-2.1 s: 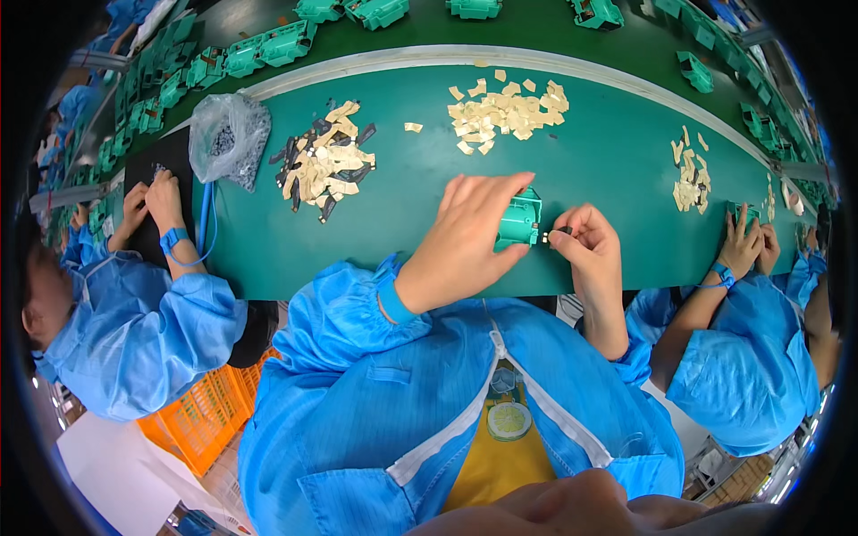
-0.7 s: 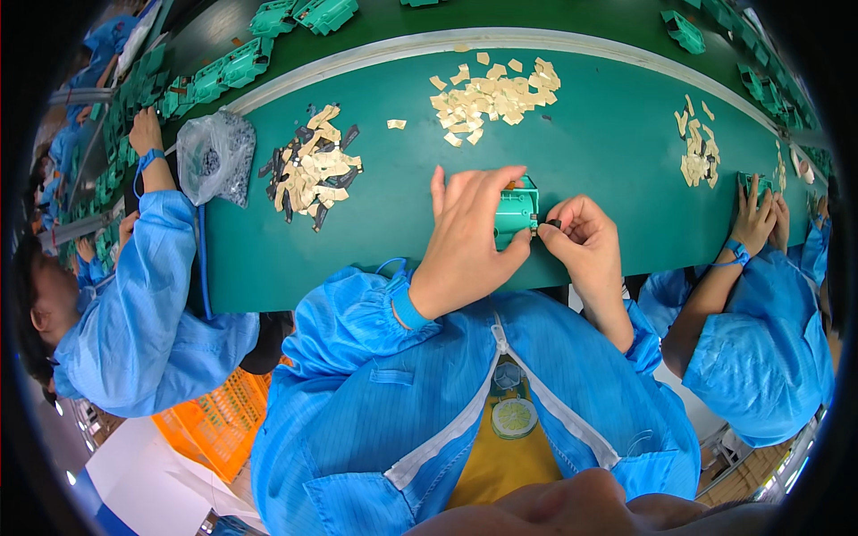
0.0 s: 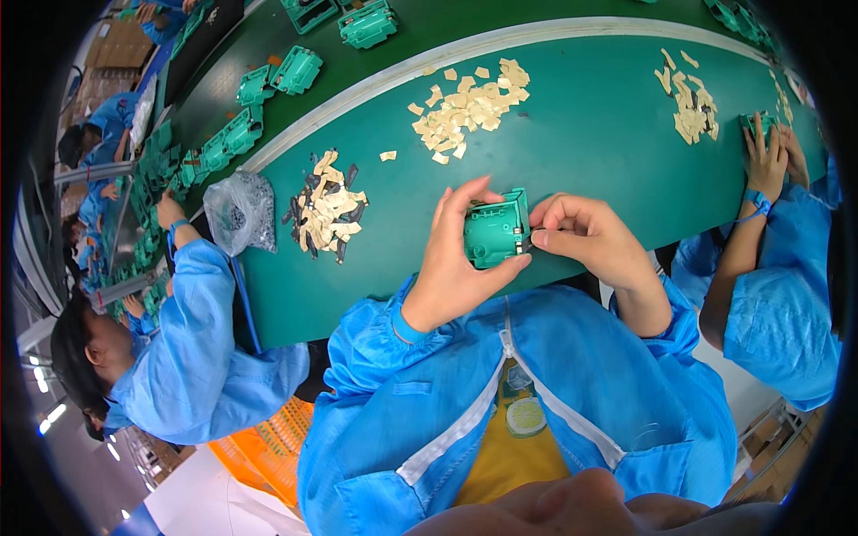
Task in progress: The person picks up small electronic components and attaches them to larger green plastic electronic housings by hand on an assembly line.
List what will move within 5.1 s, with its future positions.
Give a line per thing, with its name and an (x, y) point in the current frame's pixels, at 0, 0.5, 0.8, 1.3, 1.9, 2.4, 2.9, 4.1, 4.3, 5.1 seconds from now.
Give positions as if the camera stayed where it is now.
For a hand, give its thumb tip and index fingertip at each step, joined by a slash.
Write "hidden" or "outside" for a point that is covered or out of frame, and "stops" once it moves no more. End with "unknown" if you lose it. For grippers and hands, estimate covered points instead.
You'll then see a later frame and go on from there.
green plastic housing: (497, 230) (491, 238) (488, 239) (486, 239) (475, 231) (508, 86) outside stops
small black strip: (527, 244) (507, 260) (502, 261) (499, 260) (510, 234) hidden hidden hidden hidden hidden
left hand: (520, 263)/(487, 179) (506, 276)/(477, 198) (502, 278)/(471, 202) (497, 277)/(469, 203) (509, 260)/(453, 184) (425, 240)/(360, 187) (325, 240)/(310, 230) (264, 192)/(240, 197) (260, 191)/(238, 194) (245, 189)/(248, 192)
right hand: (536, 233)/(546, 231) (522, 255)/(530, 257) (517, 259)/(525, 258) (511, 258)/(523, 259) (519, 216)/(523, 202) (551, 86)/(549, 67) outside (468, 113)/(467, 107) (465, 114)/(465, 109) (475, 105)/(477, 103)

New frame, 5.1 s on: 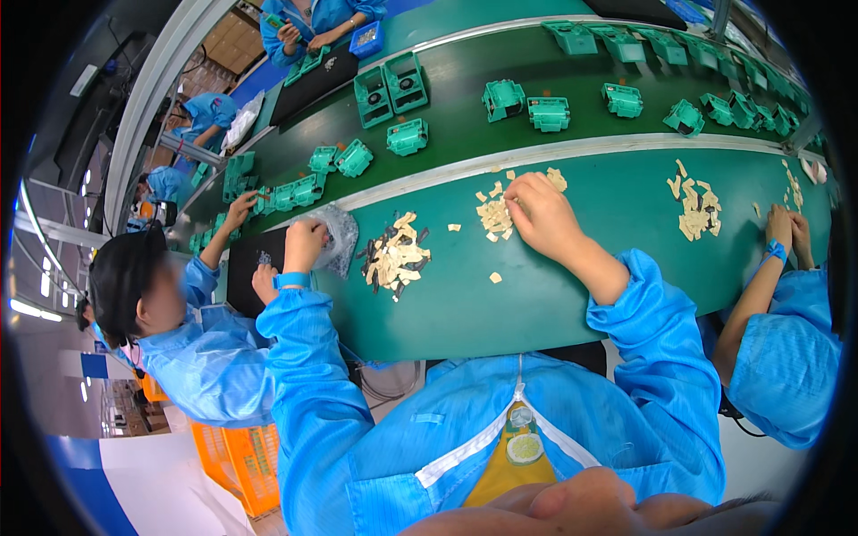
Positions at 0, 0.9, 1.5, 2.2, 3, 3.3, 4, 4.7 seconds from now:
green plastic housing: (504, 99) (504, 99) (486, 115) (495, 132) stops
handful of small gray components: hidden (481, 236) (486, 236) (485, 237) (497, 229) (484, 230) (496, 222) (489, 224)
left hand: (321, 227)/(322, 230) (471, 210)/(475, 221) (488, 222)/(490, 235) (488, 218)/(488, 232) (493, 215)/(502, 222) (482, 207)/(484, 223) (481, 204)/(513, 192) (476, 205)/(507, 193)
right hand: (514, 202)/(515, 201) (552, 179)/(557, 168) (498, 135)/(498, 99) (601, 118)/(632, 100) (620, 127)/(640, 103) (508, 155)/(491, 122) (511, 204)/(508, 196) (501, 126)/(505, 123)

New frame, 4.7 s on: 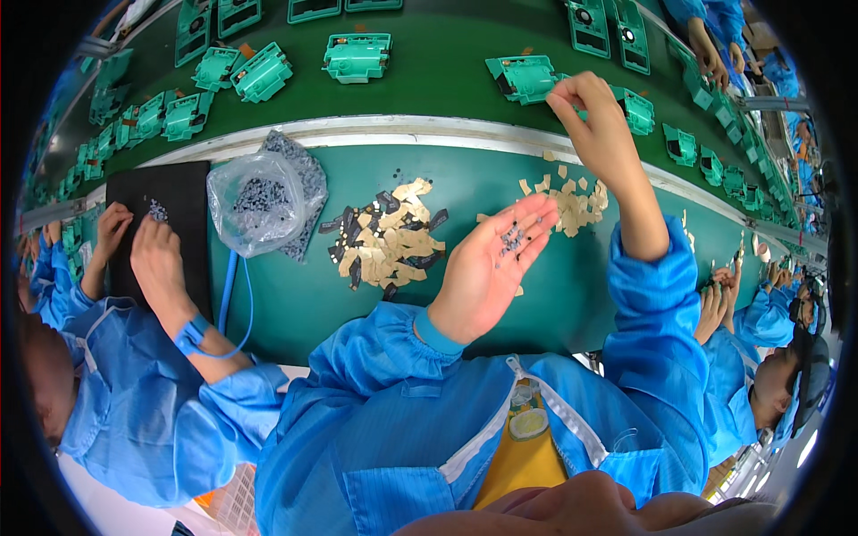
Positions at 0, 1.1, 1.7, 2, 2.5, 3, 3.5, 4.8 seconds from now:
left hand: (507, 213)/(538, 198) (510, 213)/(549, 201) (510, 215)/(551, 202) (511, 216)/(552, 203) (511, 219)/(553, 204) (511, 220)/(550, 204) (497, 199)/(534, 189) (501, 204)/(546, 204)
right hand: (555, 100)/(560, 97) (528, 86)/(530, 86) (521, 84)/(521, 82) (513, 81)/(515, 81) (507, 72)/(513, 76) (499, 71)/(505, 72) (532, 177)/(535, 167) (541, 180)/(543, 176)

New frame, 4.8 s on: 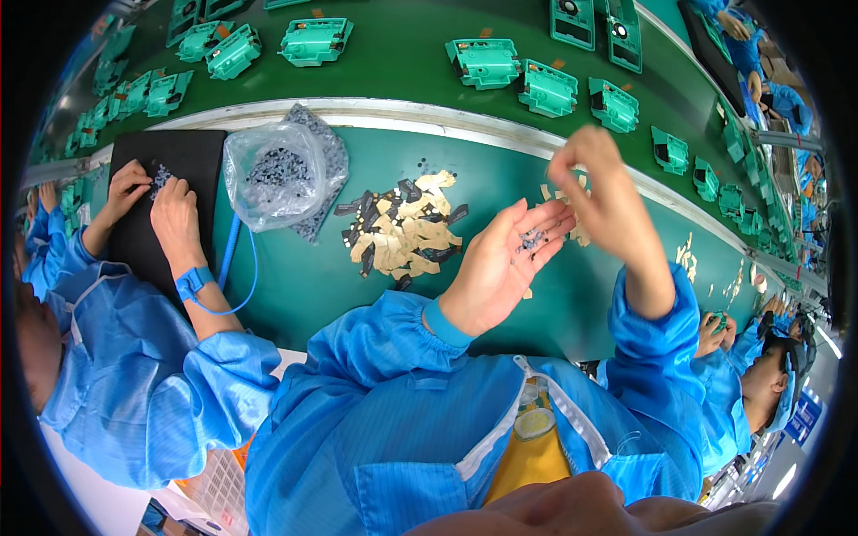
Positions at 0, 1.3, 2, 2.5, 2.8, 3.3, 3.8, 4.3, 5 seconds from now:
left hand: (519, 200)/(561, 204) (526, 199)/(574, 207) (503, 189)/(549, 187) (514, 192)/(554, 192) (513, 191)/(555, 190) (510, 193)/(552, 191) (513, 196)/(556, 195) (514, 197)/(557, 194) (514, 189)/(556, 191)
right hand: (559, 180)/(562, 176) (533, 88)/(534, 87) (563, 150)/(567, 141) (564, 223)/(565, 216) (566, 223)/(568, 218) (565, 214)/(567, 210) (578, 90)/(581, 92) (568, 86)/(573, 89) (560, 85)/(566, 86)

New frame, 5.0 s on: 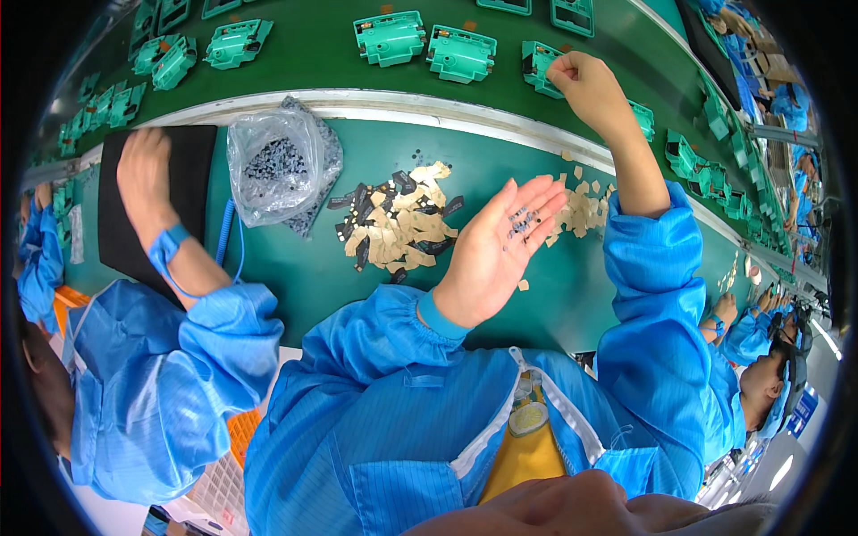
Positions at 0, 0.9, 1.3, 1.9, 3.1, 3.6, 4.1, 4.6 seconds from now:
handful of small gray components: (520, 221) (525, 227) (521, 226) (523, 226) hidden (518, 228) (527, 228) (536, 236)
right hand: (552, 77)/(558, 79) (553, 230)/(558, 224) (547, 225)/(549, 220) (544, 231)/(549, 225) (607, 117)/(608, 116) (601, 112)/(603, 113) (587, 139)/(593, 133) (567, 232)/(570, 226)

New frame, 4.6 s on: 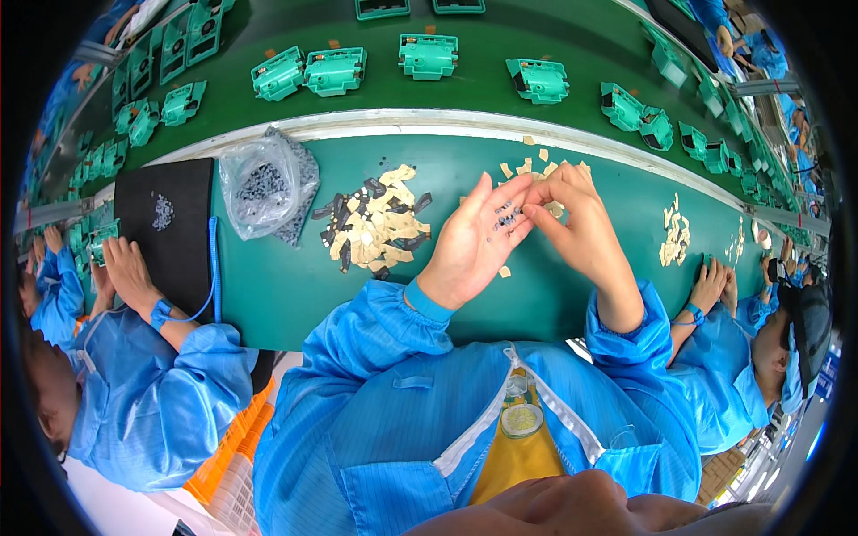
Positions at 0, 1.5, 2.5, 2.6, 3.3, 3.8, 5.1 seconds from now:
handful of small gray components: (505, 217) (507, 223) (516, 234) (516, 233) (517, 232) (512, 232) (509, 226)
left hand: (481, 171)/(531, 179) (498, 190)/(527, 182) (487, 182)/(546, 192) (487, 181)/(546, 192) (490, 180)/(549, 191) (492, 182)/(546, 192) (487, 180)/(538, 190)
right hand: (536, 210)/(539, 203) (424, 152)/(419, 144) (539, 228)/(543, 223) (540, 228)/(544, 223) (546, 226)/(548, 224) (540, 224)/(542, 222) (542, 213)/(544, 207)

